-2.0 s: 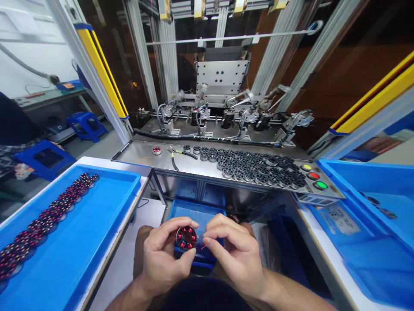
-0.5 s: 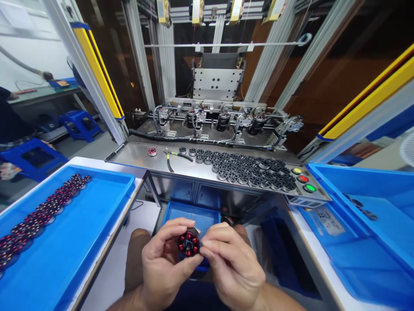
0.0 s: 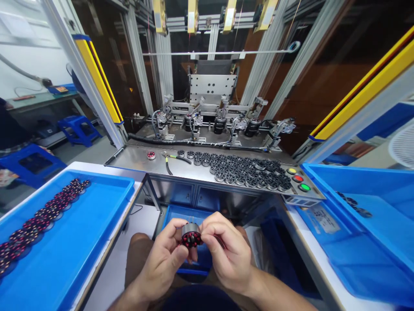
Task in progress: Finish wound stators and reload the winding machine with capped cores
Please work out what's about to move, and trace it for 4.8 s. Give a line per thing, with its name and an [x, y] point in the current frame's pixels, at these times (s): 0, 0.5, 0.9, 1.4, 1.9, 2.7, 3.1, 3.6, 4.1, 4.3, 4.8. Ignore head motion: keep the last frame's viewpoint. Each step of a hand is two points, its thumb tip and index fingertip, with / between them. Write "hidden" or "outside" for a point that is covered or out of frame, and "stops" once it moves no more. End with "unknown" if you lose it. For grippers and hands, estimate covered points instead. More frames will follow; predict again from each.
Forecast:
red-wound stator: [191, 235] [190, 231] [193, 234] [194, 237] [195, 240] [196, 247] [197, 245] [197, 247] [196, 245] [195, 241] [198, 244]
left hand: [185, 246]/[194, 228] [180, 240]/[186, 225] [183, 253]/[189, 221] [200, 256]/[189, 228] [203, 253]/[194, 224] [196, 258]/[197, 242] [202, 264]/[194, 231] [204, 259]/[198, 232] [196, 254]/[197, 236] [194, 266]/[188, 228] [193, 250]/[200, 236]
right hand: [206, 232]/[203, 241] [203, 225]/[201, 235] [206, 231]/[202, 239] [202, 223]/[206, 242] [199, 227]/[201, 241] [203, 231]/[205, 245] [205, 226]/[209, 239] [202, 228]/[205, 242] [200, 226]/[204, 241] [206, 236]/[207, 246] [213, 259]/[216, 227]

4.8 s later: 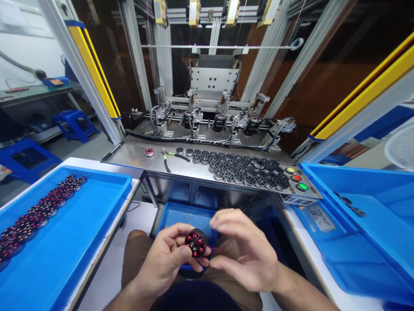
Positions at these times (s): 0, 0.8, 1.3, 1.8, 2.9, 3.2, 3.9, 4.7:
red-wound stator: [196, 244] [194, 246] [189, 236] [196, 233] [200, 238] [192, 225] [194, 232] [196, 232]
left hand: [191, 250]/[198, 235] [179, 252]/[181, 221] [192, 254]/[183, 223] [192, 243]/[199, 226] [197, 248]/[201, 223] [193, 237]/[186, 219] [195, 251]/[185, 215] [198, 242]/[196, 218]
right hand: [211, 259]/[215, 227] [206, 235]/[205, 247] [210, 228]/[208, 242] [211, 226]/[212, 241] [211, 223]/[211, 235] [207, 220]/[209, 235] [206, 234]/[186, 231] [208, 228]/[210, 242]

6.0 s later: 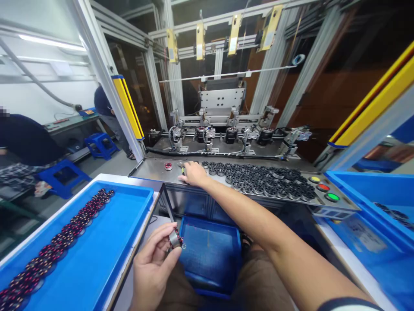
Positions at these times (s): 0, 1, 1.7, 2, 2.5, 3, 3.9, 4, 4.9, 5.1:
red-wound stator: [175, 239] [172, 235] [199, 236] [200, 237] [199, 239] [198, 241] [201, 245] stops
green and black wire cutters: [183, 169] [204, 178] [228, 258] [228, 259] [227, 259] [224, 260] [224, 254] [224, 246] [230, 264] [228, 263]
left hand: [177, 245]/[171, 227] [169, 232]/[170, 222] [202, 243]/[196, 223] [203, 244]/[196, 224] [200, 245]/[195, 225] [195, 242]/[198, 236] [198, 250]/[201, 241] [198, 252]/[200, 243] [197, 249]/[201, 234] [198, 251]/[199, 233]
right hand: [180, 173]/[183, 167] [206, 172]/[197, 175] [227, 284]/[210, 245] [228, 283]/[211, 249] [233, 283]/[211, 247] [231, 284]/[208, 247] [232, 277]/[210, 241] [232, 270]/[212, 237] outside/[221, 257] [245, 308]/[219, 257]

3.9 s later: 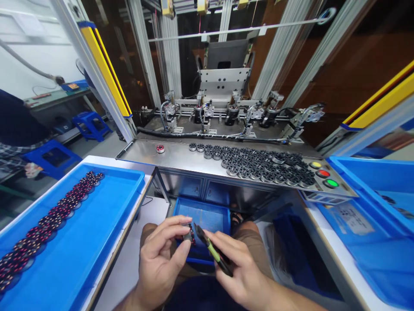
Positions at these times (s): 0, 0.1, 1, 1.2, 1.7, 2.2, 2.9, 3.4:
red-wound stator: [189, 234] [188, 235] [188, 232] [188, 233] [188, 234] [174, 232] [170, 221] [169, 218]
green and black wire cutters: [212, 250] [213, 239] [220, 264] [219, 263] [219, 260] [225, 241] [222, 242] [222, 245]
left hand: [185, 239]/[189, 231] [185, 241]/[188, 233] [185, 238]/[188, 226] [185, 239]/[185, 226] [185, 238]/[184, 224] [165, 239]/[166, 203] [160, 223]/[167, 204] [161, 219]/[167, 208]
right hand: [220, 262]/[199, 228] [220, 255]/[202, 224] [236, 297]/[209, 246] [231, 295]/[208, 246] [228, 290]/[207, 278] [227, 263]/[214, 230] [227, 264]/[212, 237] [226, 265]/[211, 238]

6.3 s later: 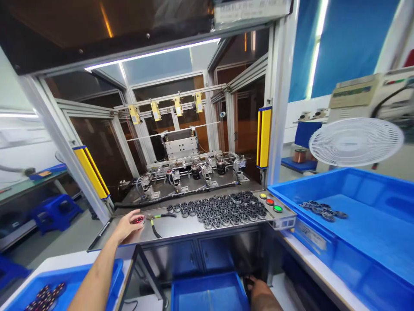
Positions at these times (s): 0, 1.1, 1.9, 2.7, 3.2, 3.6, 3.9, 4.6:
red-wound stator: [138, 220] [187, 301] [183, 307] [182, 307] outside outside outside outside
left hand: [146, 221]/[142, 210] [192, 310]/[172, 277] outside/[173, 276] outside/[181, 293] outside/[187, 299] outside/[188, 297] outside/[186, 300] outside/[183, 298]
right hand: [245, 284]/[236, 284] outside outside [194, 294]/[206, 307] outside [199, 297]/[202, 299] [194, 283]/[200, 301] [194, 299]/outside

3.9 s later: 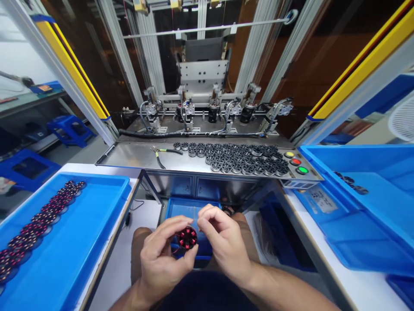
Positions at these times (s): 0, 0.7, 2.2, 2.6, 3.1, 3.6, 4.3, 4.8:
red-wound stator: [188, 238] [182, 238] [188, 238] [186, 234] [187, 227] [189, 234] stops
left hand: [192, 240]/[188, 225] [187, 241]/[185, 223] [194, 255]/[196, 225] [198, 243]/[183, 223] [180, 235]/[188, 215] [172, 254]/[172, 216] [195, 246]/[184, 223] [191, 239]/[186, 222]
right hand: [199, 215]/[202, 228] [197, 228]/[199, 240] [202, 246]/[194, 247] [201, 234]/[195, 240] [202, 221]/[199, 232] [203, 222]/[200, 234] [197, 218]/[202, 237] [192, 218]/[197, 233]

